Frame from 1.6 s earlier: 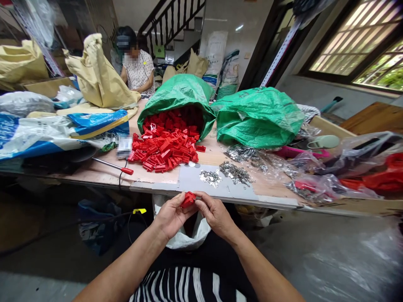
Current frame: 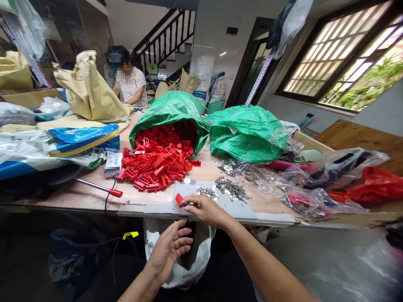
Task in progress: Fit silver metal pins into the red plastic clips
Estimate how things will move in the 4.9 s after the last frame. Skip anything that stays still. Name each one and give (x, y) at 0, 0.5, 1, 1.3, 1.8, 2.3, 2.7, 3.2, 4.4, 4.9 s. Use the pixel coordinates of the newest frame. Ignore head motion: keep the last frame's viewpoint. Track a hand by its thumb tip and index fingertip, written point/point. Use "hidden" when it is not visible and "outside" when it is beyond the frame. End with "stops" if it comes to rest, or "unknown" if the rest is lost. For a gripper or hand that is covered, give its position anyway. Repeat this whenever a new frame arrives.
red plastic clip: (179, 200) (184, 238) (189, 242) (187, 242) (186, 242) (187, 243) (187, 243) (187, 243) (205, 228) (205, 228)
small yellow-handled screwdriver: (194, 205) (223, 212) hidden hidden hidden hidden hidden hidden (216, 214) (219, 214)
left hand: (178, 223)/(184, 222) (189, 235)/(184, 226) (196, 244)/(189, 232) (194, 243)/(188, 232) (193, 243)/(187, 232) (193, 243)/(187, 233) (193, 244)/(187, 234) (194, 244)/(188, 234) (208, 213)/(205, 221) (205, 213)/(204, 218)
right hand: (186, 207)/(180, 206) (216, 213)/(213, 212) (236, 201)/(233, 199) (237, 204)/(237, 207) (233, 203)/(230, 201) (238, 205)/(236, 205) (239, 206)/(237, 208) (241, 205)/(237, 204) (209, 214)/(207, 212) (211, 213)/(209, 211)

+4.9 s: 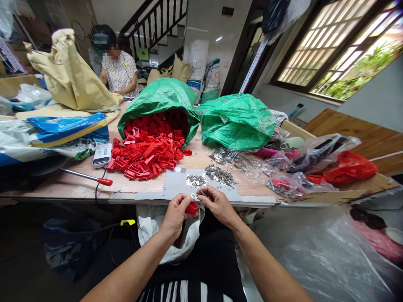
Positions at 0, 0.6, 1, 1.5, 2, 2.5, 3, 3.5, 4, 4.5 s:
red plastic clip: (192, 209) (191, 210) (191, 212) (190, 214) (192, 212) (197, 218) (190, 214) (189, 220) (187, 223) (187, 224)
small yellow-handled screwdriver: (207, 197) (203, 197) (202, 199) (205, 201) (208, 204) (211, 206) (217, 210) (207, 225) stops
silver metal pin: (193, 196) (193, 199) (192, 200) (192, 204) (194, 201) (199, 207) hidden hidden hidden hidden
left hand: (193, 196)/(193, 201) (192, 200)/(193, 207) (192, 199)/(192, 206) (194, 200)/(191, 207) (196, 199)/(193, 205) (200, 205)/(198, 211) (199, 220)/(193, 205) (197, 227)/(196, 210) (195, 228)/(193, 212) (195, 229)/(191, 213)
right hand: (199, 196)/(197, 195) (195, 198)/(193, 196) (194, 200)/(193, 199) (197, 206)/(196, 206) (215, 190)/(213, 189) (203, 206)/(202, 206) (211, 209)/(209, 209) (201, 223)/(197, 223) stops

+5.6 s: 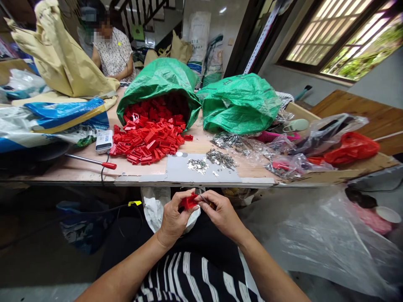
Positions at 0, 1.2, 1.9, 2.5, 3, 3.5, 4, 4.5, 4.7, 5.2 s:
left hand: (196, 206)/(193, 194) (191, 204)/(196, 197) (195, 205)/(195, 194) (196, 207)/(192, 194) (196, 208)/(192, 195) (195, 207)/(190, 193) (196, 205)/(192, 191) (194, 198)/(195, 204) (194, 199)/(193, 204) (194, 203)/(191, 189)

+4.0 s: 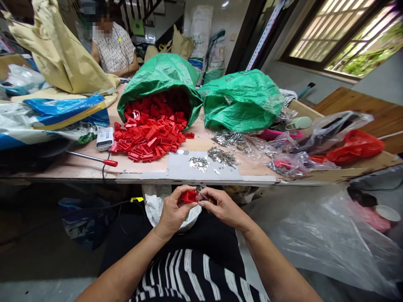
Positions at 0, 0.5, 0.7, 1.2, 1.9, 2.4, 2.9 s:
left hand: (197, 202)/(194, 189) (196, 196)/(196, 202) (196, 197)/(195, 202) (195, 201)/(193, 187) (196, 205)/(194, 194) stops

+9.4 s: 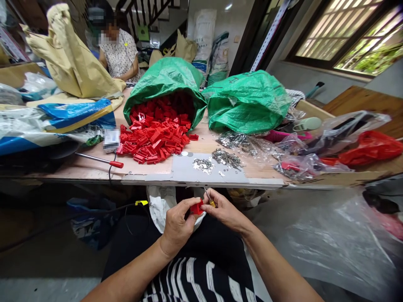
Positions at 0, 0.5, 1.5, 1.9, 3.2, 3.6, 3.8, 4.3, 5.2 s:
red plastic clip: (196, 208) (193, 205) (188, 194) (185, 191) (188, 186) (189, 187) (186, 183) (180, 176) (181, 176)
small yellow-handled screwdriver: (210, 200) (209, 200) (216, 184) hidden (203, 185) (204, 186) (202, 183) (194, 180) (190, 181)
left hand: (199, 211)/(202, 200) (200, 210)/(197, 199) (190, 198)/(185, 188) (187, 194)/(183, 184) (189, 188)/(189, 176) (187, 185)/(187, 174) (189, 185)/(186, 174) (185, 179)/(185, 168) (185, 179)/(186, 169)
right hand: (201, 205)/(208, 204) (199, 204)/(204, 201) (206, 184)/(208, 186) (208, 172)/(208, 173) (193, 186)/(199, 187) (194, 187)/(200, 188) (194, 183)/(195, 182) (192, 180)/(189, 180) (190, 182)/(187, 182)

